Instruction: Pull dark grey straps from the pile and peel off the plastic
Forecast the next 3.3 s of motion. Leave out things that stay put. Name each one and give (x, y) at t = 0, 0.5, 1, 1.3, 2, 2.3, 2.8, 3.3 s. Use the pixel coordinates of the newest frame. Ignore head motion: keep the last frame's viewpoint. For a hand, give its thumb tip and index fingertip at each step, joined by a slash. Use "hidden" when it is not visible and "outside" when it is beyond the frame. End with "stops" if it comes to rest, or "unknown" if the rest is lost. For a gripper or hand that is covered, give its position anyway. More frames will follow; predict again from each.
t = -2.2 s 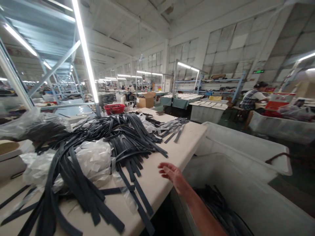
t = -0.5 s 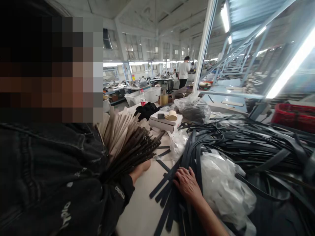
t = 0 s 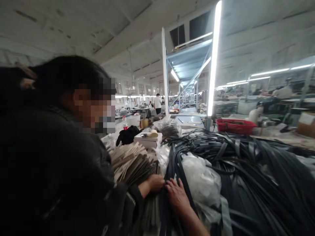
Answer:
bundle of olive-grey straps: (143, 176) (143, 176) (144, 187) (145, 190) (150, 207) (148, 198) (143, 198) (140, 197)
right hand: (169, 190)/(165, 186) (168, 204)/(166, 198) (163, 212)/(161, 203) (165, 220)/(163, 206) (163, 199)/(165, 198) (160, 202)/(166, 196) (154, 200)/(164, 193) (150, 196)/(164, 189)

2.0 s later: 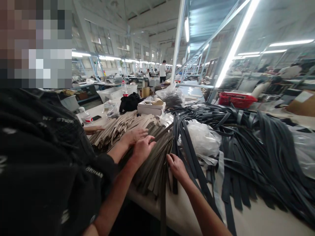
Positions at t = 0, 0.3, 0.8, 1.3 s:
bundle of olive-grey straps: (156, 159) (154, 154) (149, 153) (146, 153)
left hand: (154, 144)/(154, 141) (147, 146)/(147, 141) (145, 140)/(137, 129) (137, 140)/(129, 131)
right hand: (167, 154)/(167, 154) (165, 155)/(168, 153) (160, 154)/(166, 150) (156, 152)/(166, 148)

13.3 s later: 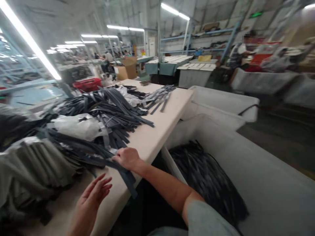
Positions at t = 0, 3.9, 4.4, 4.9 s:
dark grey strap with plastic film: (108, 159) (73, 155) (35, 207) (29, 224)
left hand: (105, 181)/(106, 175) (80, 189)/(83, 193) (24, 198)/(56, 185) outside/(31, 202)

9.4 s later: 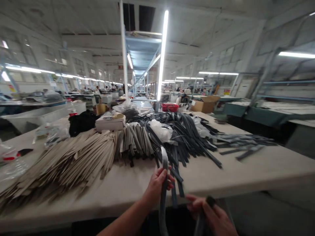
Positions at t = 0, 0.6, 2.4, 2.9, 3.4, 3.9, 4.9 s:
dark grey strap with plastic film: (163, 197) (172, 198) hidden hidden hidden hidden hidden
clear plastic film strip: hidden hidden (174, 142) (172, 140) (174, 134) (156, 149) (154, 159)
left hand: (166, 168)/(169, 168) (165, 213)/(167, 220) (175, 210)/(177, 211) unknown
right hand: (201, 201)/(190, 206) (184, 161)/(176, 158) unknown

